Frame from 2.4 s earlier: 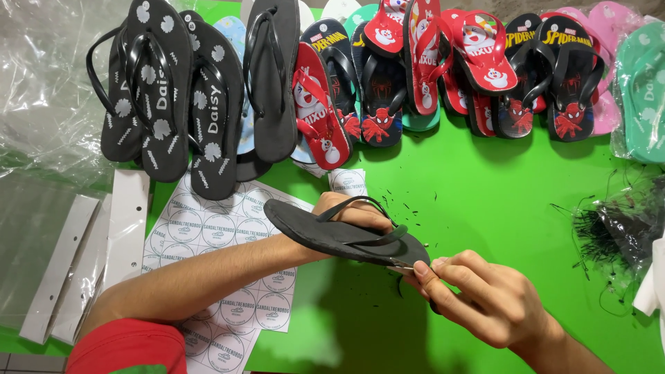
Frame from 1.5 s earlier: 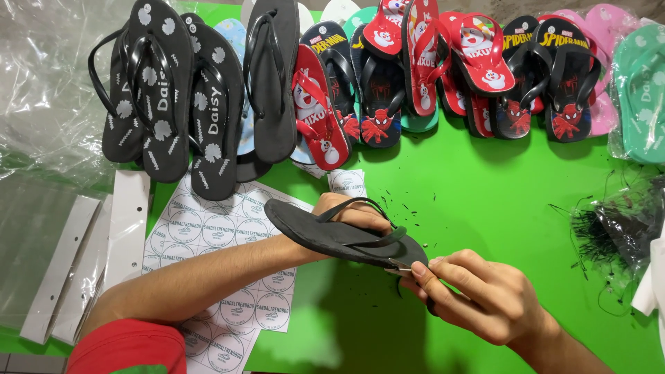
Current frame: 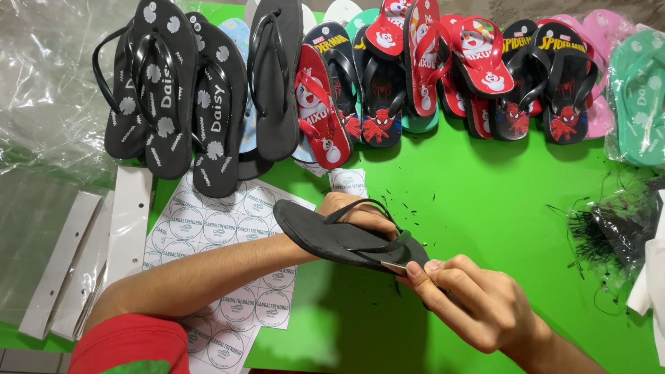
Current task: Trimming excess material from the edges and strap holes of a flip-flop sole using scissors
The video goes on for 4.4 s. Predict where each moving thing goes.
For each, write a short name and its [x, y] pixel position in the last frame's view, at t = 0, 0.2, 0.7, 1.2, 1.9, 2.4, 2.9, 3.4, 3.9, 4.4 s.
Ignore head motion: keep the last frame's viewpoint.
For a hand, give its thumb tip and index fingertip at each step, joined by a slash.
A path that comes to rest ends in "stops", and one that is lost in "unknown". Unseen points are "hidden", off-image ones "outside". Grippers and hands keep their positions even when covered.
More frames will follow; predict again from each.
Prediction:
plain black flip-flop: [349, 239] [346, 236] [366, 236] [392, 206] [387, 200] [382, 195] [389, 197] [390, 198] [389, 198] [386, 202]
small black-handled scissors: [416, 274] [430, 267] [441, 231] [469, 207] [479, 213] [466, 204] [451, 214] [454, 214] [448, 221] [456, 213]
left hand: [384, 245]/[387, 239] [381, 240]/[390, 229] [391, 218]/[407, 184] [356, 168]/[386, 174] [356, 198]/[376, 176] [354, 199]/[375, 175] [377, 207]/[387, 180] [381, 202]/[386, 180] [376, 193]/[380, 180] [376, 194]/[382, 181]
right hand: [420, 270]/[416, 267] [432, 265]/[426, 260] [449, 227]/[438, 225] [469, 202]/[462, 200] [455, 208]/[499, 202] [445, 207]/[468, 220] [434, 224]/[456, 229] [429, 223]/[452, 224] [420, 236]/[447, 237] [434, 220]/[454, 222]

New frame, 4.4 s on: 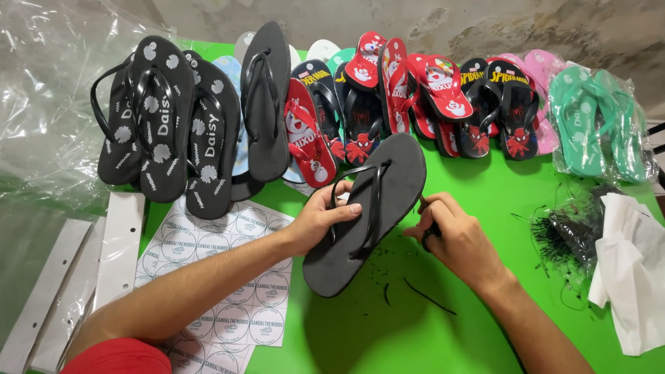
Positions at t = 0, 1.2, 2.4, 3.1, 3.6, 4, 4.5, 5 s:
plain black flip-flop: [367, 213] [367, 217] [361, 226] [362, 236] [360, 242] stops
small black-handled scissors: [428, 218] [441, 202] [428, 240] [415, 244] [408, 255] [413, 255] [407, 258] [412, 260]
left hand: [357, 206]/[362, 195] [355, 214]/[362, 198] [342, 219]/[369, 197] [347, 224]/[371, 207] [345, 229]/[373, 214] stops
right hand: [410, 226]/[427, 226] [438, 222]/[429, 211] [437, 240]/[425, 236] [424, 246]/[415, 244] [422, 253]/[410, 256] [428, 251]/[413, 252] [423, 255]/[406, 256] [427, 257]/[412, 259]

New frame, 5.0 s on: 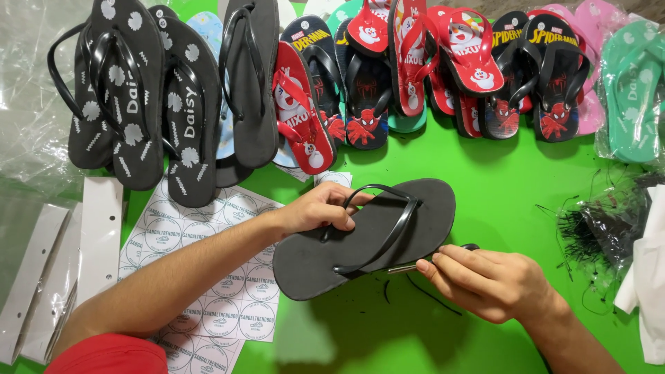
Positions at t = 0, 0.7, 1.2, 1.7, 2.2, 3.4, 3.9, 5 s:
plain black flip-flop: [366, 238] [369, 237] [371, 236] [370, 229] [385, 228] [425, 240] [448, 245] [440, 276]
plain black flip-flop: [253, 75] [253, 75] [253, 75] [253, 75] [253, 75] [253, 75] [253, 75] [299, 83]
small black-handled scissors: [424, 263] [426, 257] [428, 256] [454, 242] [491, 197] [477, 201] [486, 195] [490, 199]
left hand: [346, 222]/[379, 207] [351, 218]/[370, 216] [354, 220]/[355, 220] [348, 213]/[377, 199] [361, 230]/[387, 194] [354, 216]/[393, 205] [370, 215]/[377, 199] [286, 125]/[280, 81]
right hand: [441, 260]/[424, 263] [430, 250]/[426, 258] [435, 250]/[431, 256] [462, 236]/[456, 240] [475, 218]/[496, 211] [452, 212]/[485, 196] [464, 209]/[486, 195] [463, 216]/[487, 202]

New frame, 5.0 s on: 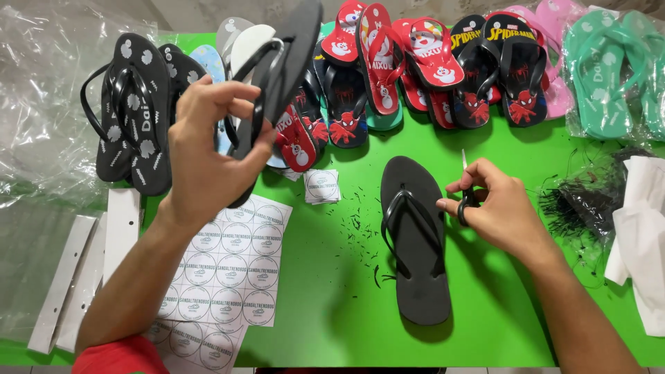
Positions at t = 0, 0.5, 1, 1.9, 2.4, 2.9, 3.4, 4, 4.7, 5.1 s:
plain black flip-flop: [272, 96] [381, 173] [407, 195] [399, 225] [396, 237] [377, 236] [366, 230] [361, 234] [352, 230] [344, 227]
small black-handled scissors: [467, 189] [475, 184] [486, 179] [492, 179] [481, 177] [471, 188] [473, 195] [466, 202] [462, 203] [467, 207]
left hand: [267, 131]/[254, 94] [356, 226]/[370, 217] [367, 261]/[387, 247] [355, 233]/[394, 216] [358, 259]/[399, 235] [336, 239]/[387, 249] [343, 210]/[372, 241] [337, 210]/[378, 226] [330, 211]/[390, 226] [320, 197]/[384, 225]
right hand: [444, 207]/[465, 192] [457, 199]/[488, 181] [464, 181]/[499, 176] [473, 188]/[504, 175] [461, 210]/[483, 179] [449, 200]/[472, 180] [449, 210]/[468, 187] [439, 216]/[459, 190] [435, 223]/[456, 186] [436, 224]/[474, 165]

